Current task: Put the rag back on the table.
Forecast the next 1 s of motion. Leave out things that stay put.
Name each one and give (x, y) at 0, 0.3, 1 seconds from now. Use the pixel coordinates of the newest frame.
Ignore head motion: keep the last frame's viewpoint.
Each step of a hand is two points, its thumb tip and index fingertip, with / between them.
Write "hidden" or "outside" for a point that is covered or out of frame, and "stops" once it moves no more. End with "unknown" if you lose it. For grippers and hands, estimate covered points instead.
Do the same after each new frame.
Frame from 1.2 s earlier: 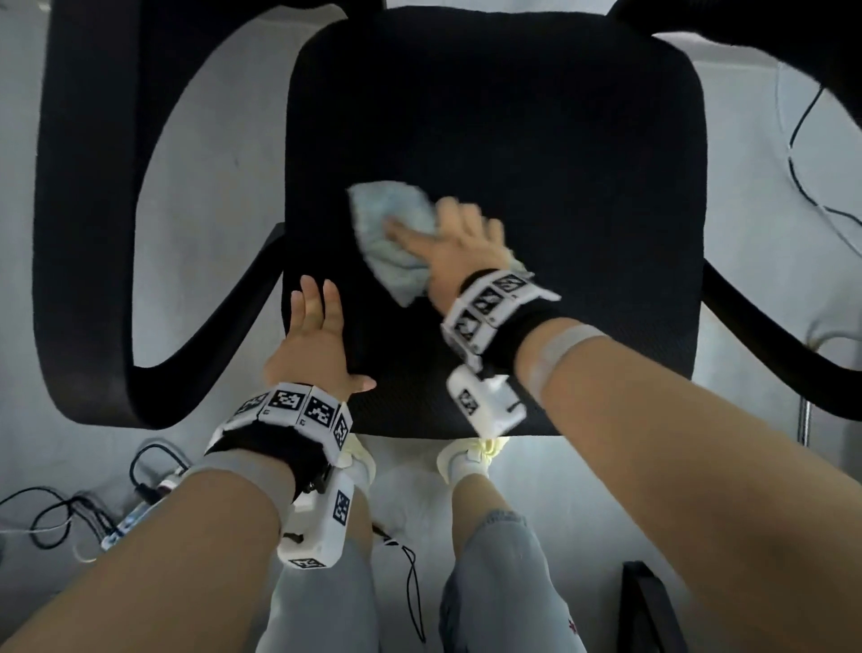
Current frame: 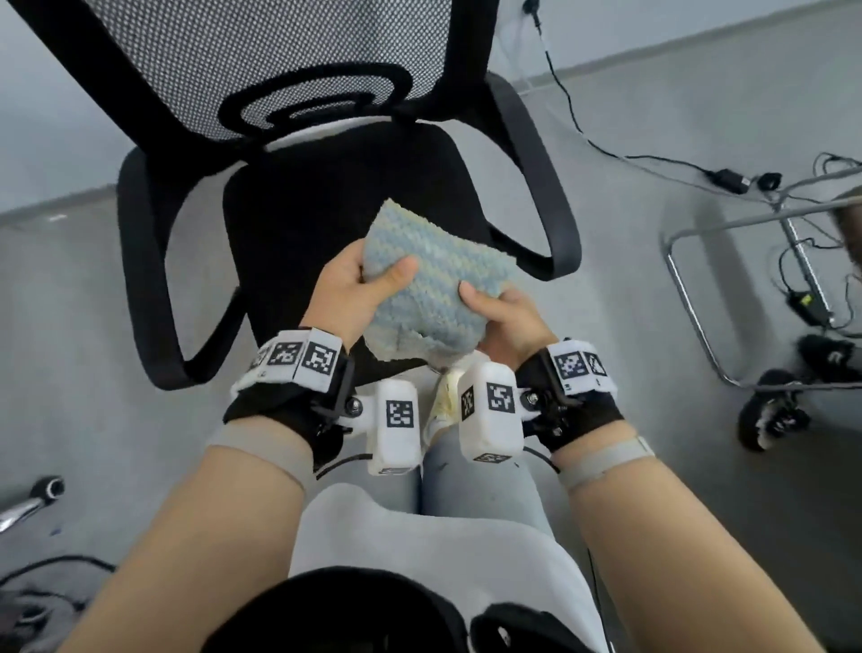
blue and yellow knitted rag: (428, 285) (530, 373) outside
left hand: (415, 256)/(411, 246) (545, 320)/(539, 313) outside
right hand: (450, 289)/(439, 280) (569, 375)/(577, 369) outside

